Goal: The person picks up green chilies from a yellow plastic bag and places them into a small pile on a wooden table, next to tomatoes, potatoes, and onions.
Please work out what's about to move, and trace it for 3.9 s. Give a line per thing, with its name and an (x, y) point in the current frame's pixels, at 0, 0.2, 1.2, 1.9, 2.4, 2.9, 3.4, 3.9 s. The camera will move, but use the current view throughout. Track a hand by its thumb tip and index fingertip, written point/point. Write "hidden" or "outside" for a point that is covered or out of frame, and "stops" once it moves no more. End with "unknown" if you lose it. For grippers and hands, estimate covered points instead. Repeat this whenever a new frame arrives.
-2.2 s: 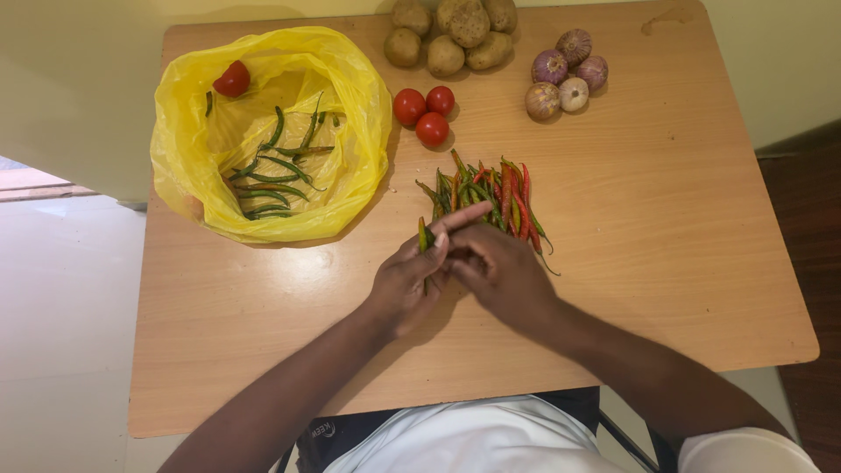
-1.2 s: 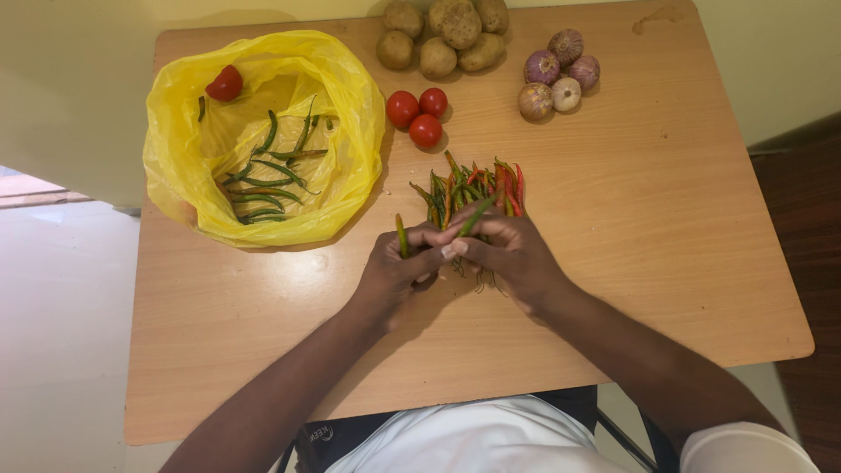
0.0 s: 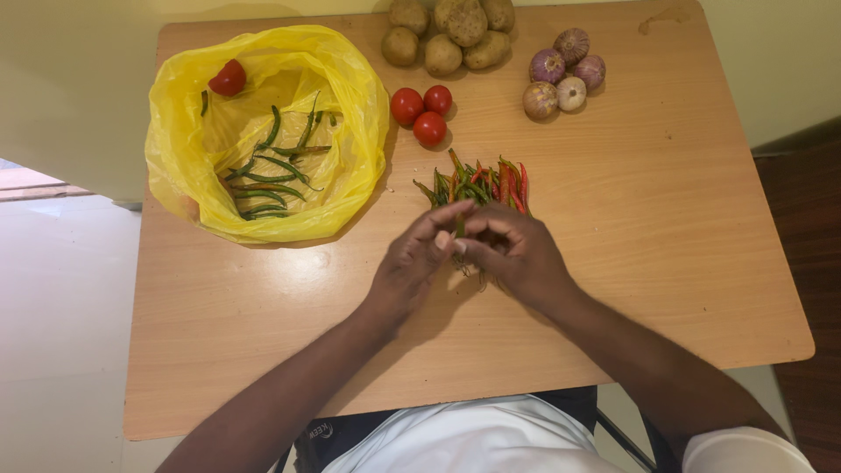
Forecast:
yellow-green chili: (460, 227) (467, 219) (509, 196) hidden hidden hidden hidden hidden
bunch of green chilies: (286, 147) (286, 147) (286, 147) (286, 147) (286, 147) (258, 109) (244, 115) (291, 123)
left hand: (445, 237)/(469, 211) (453, 243)/(462, 238) (451, 241)/(451, 236) (390, 191)/(387, 173) (275, 154)/(279, 139) (248, 125)/(241, 115) (251, 115)/(249, 96) (299, 110)/(293, 109)
right hand: (458, 249)/(462, 241) (468, 239)/(474, 235) (513, 191)/(509, 195) (502, 184)/(498, 177) (500, 189)/(498, 181) (499, 189)/(497, 180) (498, 190)/(495, 183) (496, 195)/(494, 187)

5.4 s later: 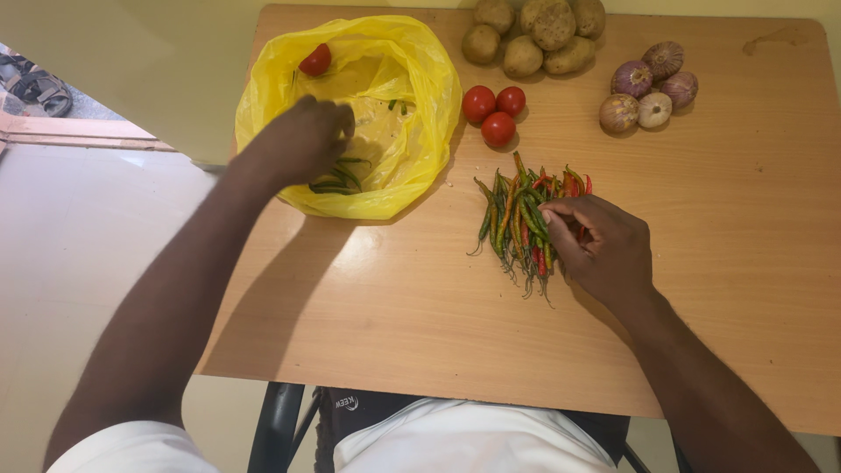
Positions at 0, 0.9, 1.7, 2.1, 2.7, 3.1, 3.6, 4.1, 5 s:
bunch of green chilies: hidden (326, 127) (359, 124) (480, 226) (451, 233) (465, 243) (460, 241) (458, 243) (451, 234)
green chili: hidden hidden hidden (519, 234) (524, 233) (557, 221) (538, 234) (544, 236) (583, 175)
left hand: (347, 142)/(345, 133) (318, 119)/(299, 94) (386, 138)/(385, 131) (514, 247)/(509, 246) (491, 235)/(497, 247) (499, 251)/(507, 249) (501, 250)/(499, 253) (502, 258)/(501, 254) (480, 224)/(485, 219)
right hand: (549, 217)/(547, 207) (547, 221)/(545, 211) (555, 216)/(553, 203) (538, 235)/(535, 216) (535, 240)/(541, 214) (524, 238)/(515, 230) (517, 248)/(502, 235) (515, 249)/(503, 241) (565, 212)/(572, 186)

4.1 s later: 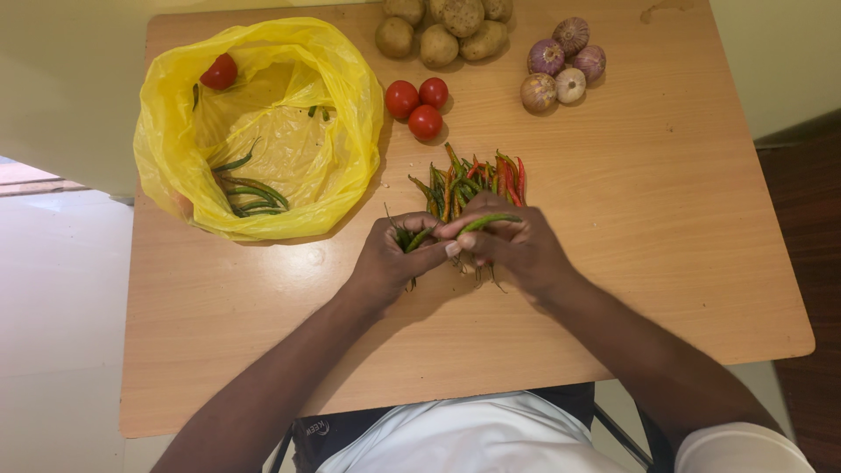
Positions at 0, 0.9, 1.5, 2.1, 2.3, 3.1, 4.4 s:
bunch of green chilies: (409, 240) (401, 232) (426, 246) (421, 237) (417, 233) (421, 245) (420, 229)
green chili: (491, 219) (519, 154) hidden hidden hidden hidden hidden
green chili: hidden hidden hidden (451, 229) (464, 208) (474, 208) (483, 205)
left hand: (455, 248)/(454, 243) (428, 218)/(432, 211) (458, 239)/(458, 237) (409, 198)/(449, 210) (440, 227)/(453, 212) (465, 248)/(464, 247) (428, 232)/(449, 209)
right hand: (467, 237)/(453, 231) (508, 193)/(511, 166) (469, 237)/(459, 215) (475, 235)/(474, 220) (475, 228)/(472, 217) (469, 240)/(465, 237) (497, 206)/(498, 189)

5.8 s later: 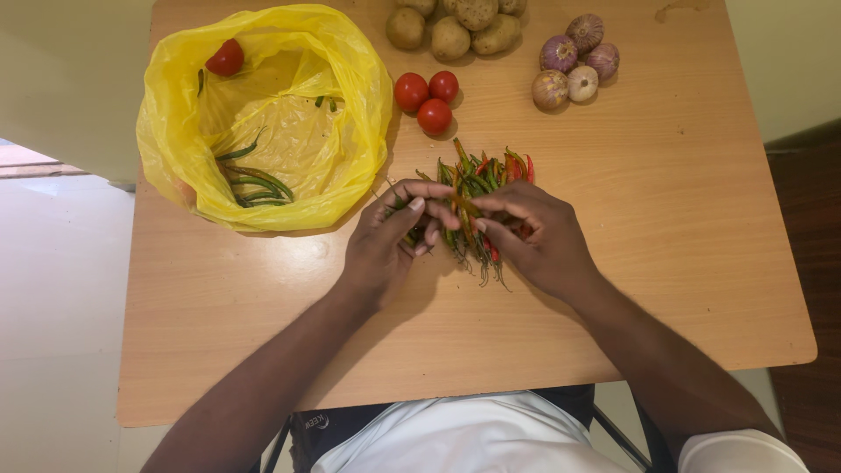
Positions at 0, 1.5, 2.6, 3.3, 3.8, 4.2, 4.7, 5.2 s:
bunch of green chilies: (414, 223) (422, 242) (434, 257) (422, 261) (425, 265) (423, 264) (420, 255) (417, 248)
orange-green chili: (464, 210) (482, 232) hidden hidden hidden hidden hidden hidden
long green chili: hidden hidden (447, 238) (471, 209) (562, 198) (509, 218) (496, 212) (480, 231)
left hand: (418, 202)/(443, 194) (465, 259)/(452, 254) (432, 217)/(476, 183) (441, 215)/(452, 223) (435, 216)/(460, 223) (464, 243)/(469, 246) (462, 251)/(459, 247) (464, 255)/(453, 252)
right hand: (481, 228)/(474, 204) (499, 211)/(486, 214) (463, 249)/(462, 221) (500, 221)/(500, 206) (506, 209)/(500, 203) (476, 242)/(464, 231) (479, 238)/(472, 238) (506, 206)/(499, 214)

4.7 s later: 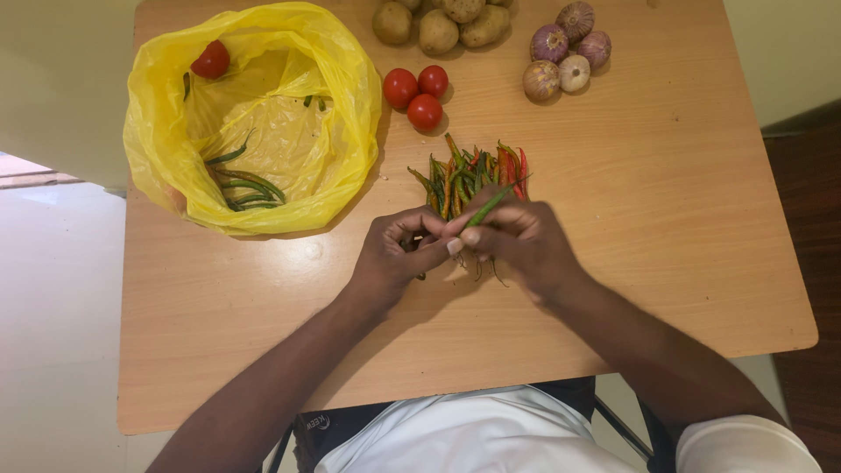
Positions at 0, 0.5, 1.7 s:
bunch of green chilies: (414, 252) (411, 245) (429, 239)
long green chili: (489, 206) (473, 226) (537, 207)
left hand: (456, 247)/(453, 243) (458, 251)/(447, 248) (414, 213)/(447, 203)
right hand: (474, 233)/(466, 233) (499, 200)/(493, 208) (441, 258)/(439, 235)

